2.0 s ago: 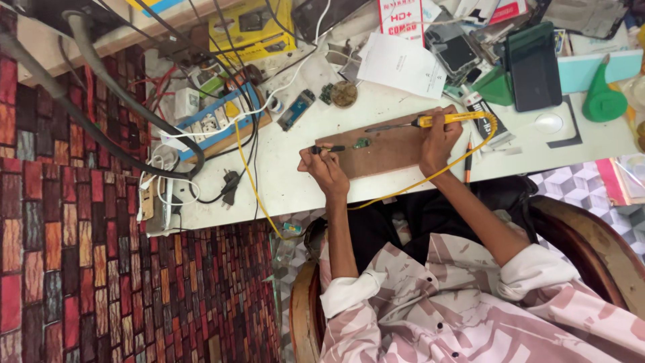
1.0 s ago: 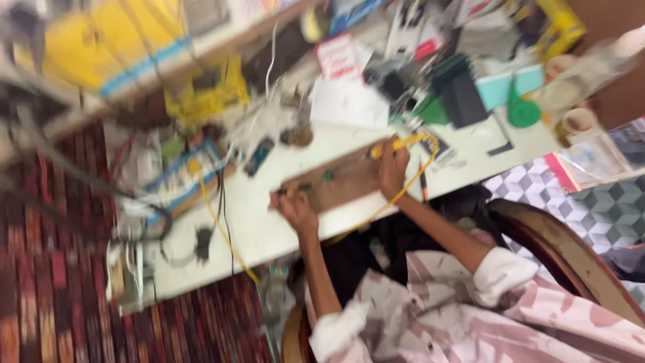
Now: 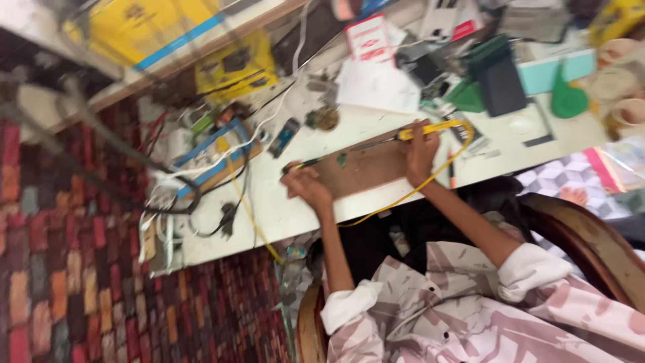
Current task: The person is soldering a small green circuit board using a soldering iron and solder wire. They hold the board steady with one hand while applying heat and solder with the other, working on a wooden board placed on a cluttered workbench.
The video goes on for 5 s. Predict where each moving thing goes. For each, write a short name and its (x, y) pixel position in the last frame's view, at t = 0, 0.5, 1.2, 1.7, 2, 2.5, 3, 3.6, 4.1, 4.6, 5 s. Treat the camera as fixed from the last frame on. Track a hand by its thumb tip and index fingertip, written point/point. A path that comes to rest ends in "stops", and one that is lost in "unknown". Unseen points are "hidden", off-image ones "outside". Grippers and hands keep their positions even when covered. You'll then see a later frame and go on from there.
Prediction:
yellow soldering iron: (406, 134) (407, 137) (408, 139) (406, 139) (403, 141) (400, 142) (387, 149) (363, 140) (360, 150) (354, 146) (351, 146)
black and neon-yellow precision screwdriver: (307, 163) (321, 172) (321, 168) (324, 166) (322, 166) (321, 167) (320, 169) (319, 175) (324, 175) (323, 175) (318, 179)
left hand: (290, 165)/(299, 158) (300, 166)/(313, 165) (306, 164)/(317, 166) (312, 164)/(320, 162) (305, 164)/(314, 162) (309, 166)/(316, 166) (305, 167)/(310, 169) (301, 174)/(310, 172) (310, 174)/(312, 173) (321, 183)/(318, 178) (307, 182)/(311, 179)
right hand: (419, 116)/(413, 128) (420, 120)/(416, 130) (421, 121)/(416, 135) (419, 119)/(413, 130) (413, 125)/(408, 139) (411, 128)/(408, 143) (385, 140)/(392, 151) (353, 139)/(362, 142) (350, 147)/(362, 149) (339, 147)/(354, 147) (337, 149)/(351, 150)

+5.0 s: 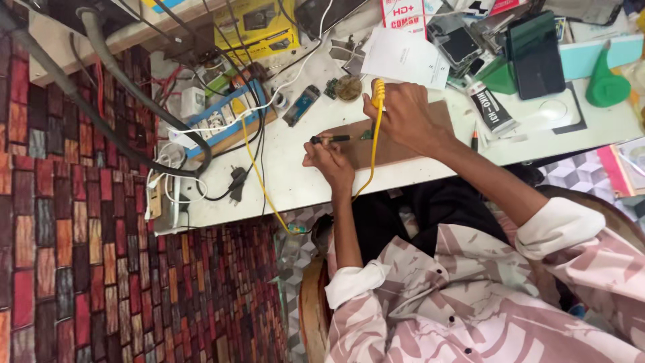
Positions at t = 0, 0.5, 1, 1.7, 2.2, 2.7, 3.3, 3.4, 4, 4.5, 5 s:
yellow soldering iron: (377, 103) (370, 102) (386, 96) (405, 98) (396, 92) (394, 95) (433, 110) stops
right hand: (362, 104)/(376, 107) (363, 107)/(370, 107) (373, 111)/(385, 105) (391, 93)/(400, 100) (396, 97)/(397, 86) (392, 102)/(392, 90) (451, 89)/(439, 107) (451, 92)/(443, 112) (444, 94)/(439, 114) (448, 90)/(436, 105) (446, 94)/(441, 116)

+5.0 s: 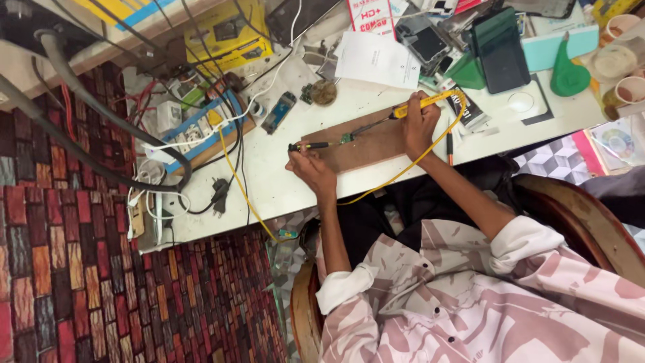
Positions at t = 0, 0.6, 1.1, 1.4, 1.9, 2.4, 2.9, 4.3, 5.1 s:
yellow soldering iron: (401, 112) (379, 112) (345, 103) (349, 107) (374, 94) (388, 89) (392, 93) (367, 92) (364, 90)
right hand: (414, 92)/(411, 113) (377, 98)/(388, 114) (333, 115)/(355, 111) (332, 113)/(361, 117) (375, 87)/(376, 90) (391, 83)/(387, 90) (397, 85)/(390, 94) (362, 92)/(360, 87) (361, 91)/(360, 86)

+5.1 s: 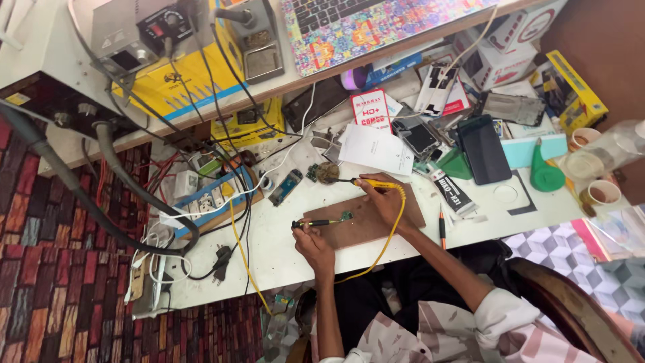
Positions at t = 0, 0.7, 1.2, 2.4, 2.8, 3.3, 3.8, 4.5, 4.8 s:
yellow soldering iron: (363, 183) (359, 185) (358, 185) (468, 173) (413, 191) (402, 199) (392, 197) stops
right hand: (360, 184)/(359, 179) (356, 187)/(358, 179) (357, 189)/(360, 179) (486, 188)/(474, 178) (432, 198)/(421, 195) (419, 196)/(410, 197) (405, 183)/(398, 193) stops

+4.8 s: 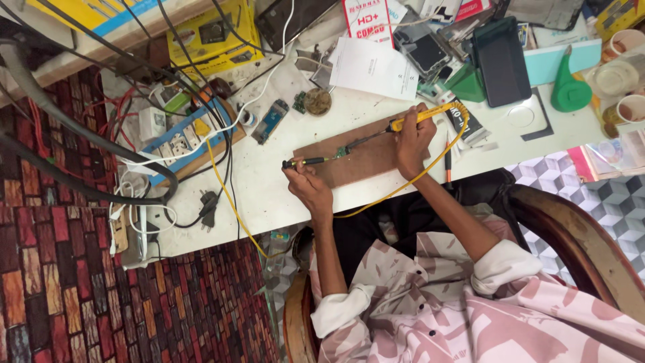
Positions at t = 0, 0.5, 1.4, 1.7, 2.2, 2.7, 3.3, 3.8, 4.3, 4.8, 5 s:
yellow soldering iron: (397, 126) (382, 128) (347, 139) (343, 139) (340, 132) (338, 130) (332, 130) (351, 134) (351, 131) (345, 125) (349, 124)
black and neon-yellow precision screwdriver: (309, 161) (311, 162) (306, 166) (301, 170) (316, 157) (323, 130) (303, 153) (295, 162) (316, 150) stops
left hand: (299, 162)/(303, 160) (299, 165)/(302, 159) (297, 170)/(299, 164) (284, 172)/(294, 166) (314, 164)/(294, 154) (313, 188)/(290, 156) (589, 242)/(590, 204) (275, 166)/(285, 154) (309, 146)/(314, 144) (312, 151)/(316, 147) (311, 155)/(316, 149)
right hand: (413, 107)/(407, 124) (388, 109)/(393, 127) (329, 134)/(351, 138) (325, 136)/(347, 138) (327, 135)/(343, 132) (333, 131)/(347, 129) (319, 132)/(338, 134) (339, 136)/(351, 132) (337, 132)/(350, 131) (327, 128)/(352, 128) (329, 130)/(354, 131)

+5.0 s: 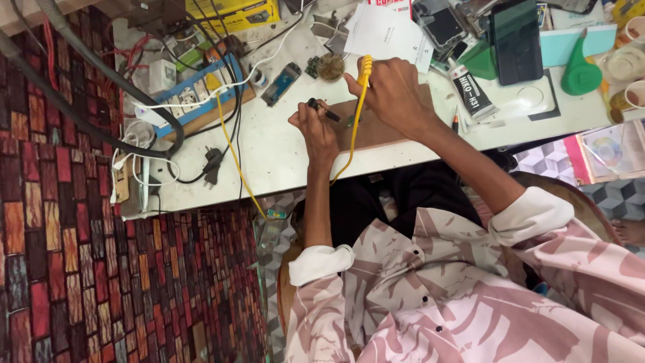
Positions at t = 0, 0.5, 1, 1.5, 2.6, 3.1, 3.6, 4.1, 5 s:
yellow soldering iron: (364, 76) (367, 89) (401, 84) (415, 89) (408, 95) (382, 76) (369, 88) (385, 60) (366, 66)
right hand: (344, 79)/(368, 84) (349, 86)/(370, 89) (405, 66)/(406, 85) (433, 66)/(425, 80) (424, 77)/(421, 96) (367, 72)/(380, 78) (351, 97)/(373, 90) (392, 55)/(388, 63) (364, 73)/(365, 61)

